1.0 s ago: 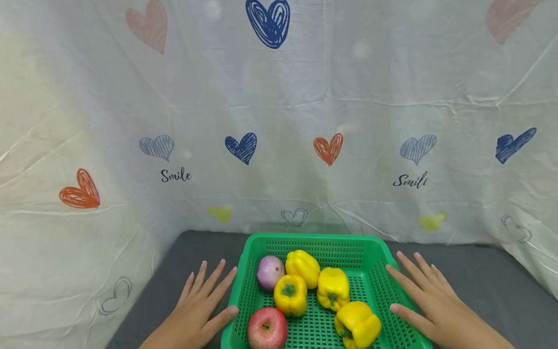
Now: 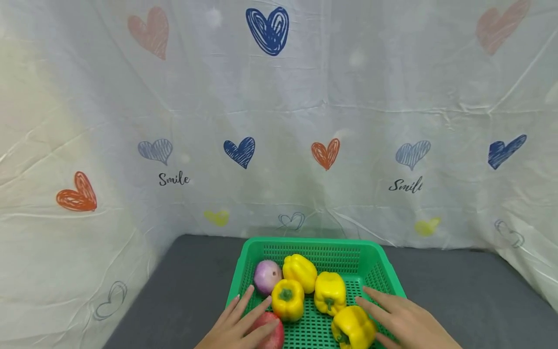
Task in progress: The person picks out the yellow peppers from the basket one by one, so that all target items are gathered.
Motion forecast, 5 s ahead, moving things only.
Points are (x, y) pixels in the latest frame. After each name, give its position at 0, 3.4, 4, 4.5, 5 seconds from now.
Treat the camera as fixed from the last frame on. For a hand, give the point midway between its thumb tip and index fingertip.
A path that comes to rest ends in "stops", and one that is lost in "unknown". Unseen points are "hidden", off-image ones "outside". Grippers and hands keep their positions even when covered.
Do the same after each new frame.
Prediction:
yellow bell pepper: (353, 328) (378, 317) (399, 302) (412, 292) (417, 283)
left hand: (274, 342) outside outside outside outside
right hand: (360, 321) (373, 314) (396, 301) (407, 289) (415, 285)

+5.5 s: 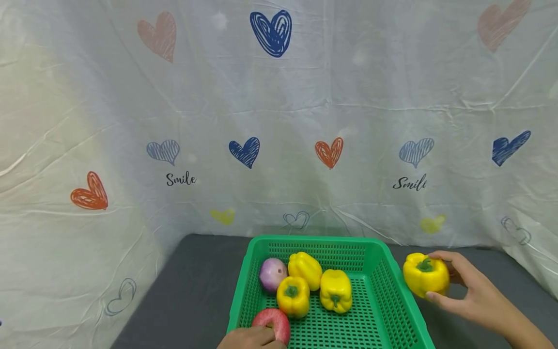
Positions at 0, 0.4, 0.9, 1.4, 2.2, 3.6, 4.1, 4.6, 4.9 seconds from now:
yellow bell pepper: (425, 275) (427, 276) (422, 283) (420, 287) (422, 282) stops
right hand: (426, 276) (423, 273) (415, 284) (412, 288) (415, 281) (356, 263) (344, 264) (328, 271) (320, 277)

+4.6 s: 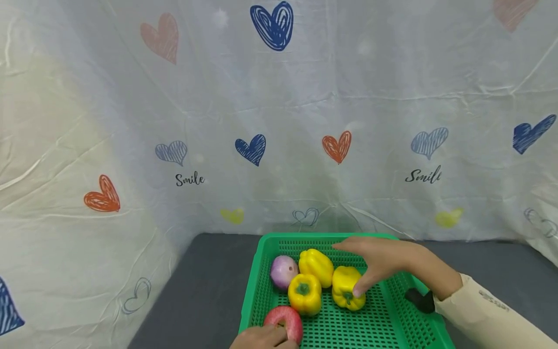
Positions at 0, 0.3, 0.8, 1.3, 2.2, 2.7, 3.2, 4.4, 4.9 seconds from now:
yellow bell pepper: (348, 288) (348, 288) (348, 288) (351, 289) (352, 294) (345, 275) (348, 277) (359, 297) (386, 291)
right hand: (340, 268) (332, 275) (329, 277) (338, 285) (343, 294) (337, 271) (339, 268) (353, 289) (376, 281)

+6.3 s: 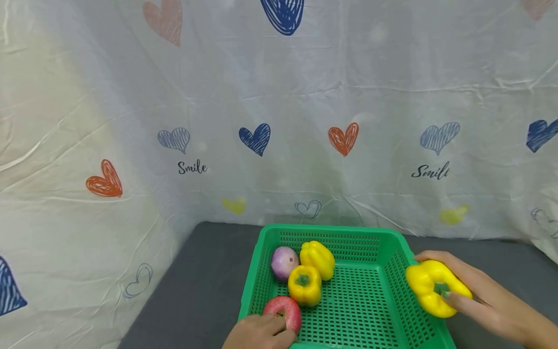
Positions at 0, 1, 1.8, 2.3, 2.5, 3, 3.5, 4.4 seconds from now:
yellow bell pepper: (437, 288) (463, 295) (475, 322) (468, 326) (468, 327) (466, 328) (463, 324) (451, 331)
right hand: (429, 276) (454, 283) (463, 302) (461, 309) (469, 314) (464, 312) (464, 305) (437, 270)

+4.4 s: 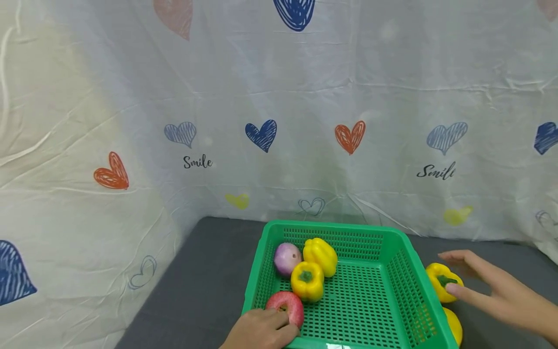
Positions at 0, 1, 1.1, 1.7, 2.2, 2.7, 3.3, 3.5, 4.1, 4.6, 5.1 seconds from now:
yellow bell pepper: (321, 256) (321, 256) (321, 256) (321, 256) (321, 256) (321, 256) (321, 257) (322, 257) (336, 264) (346, 271) (354, 279)
right hand: (439, 270) (379, 251) (375, 250) (350, 244) (333, 249) (322, 252) (318, 259) (319, 259) (333, 258) (336, 270) (339, 285)

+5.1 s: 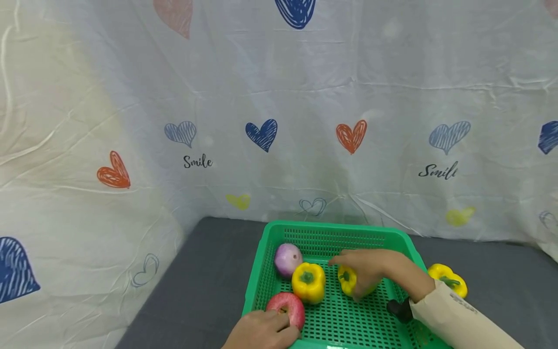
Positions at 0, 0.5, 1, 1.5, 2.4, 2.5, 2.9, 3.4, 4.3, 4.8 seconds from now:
yellow bell pepper: (356, 279) (357, 281) (355, 283) (364, 285) (404, 282) (410, 281) (442, 279) (480, 290) (497, 316) (490, 316)
right hand: (340, 285) (341, 286) (340, 285) (347, 287) (387, 281) (393, 280) (423, 277) (461, 288) (480, 309) (472, 304)

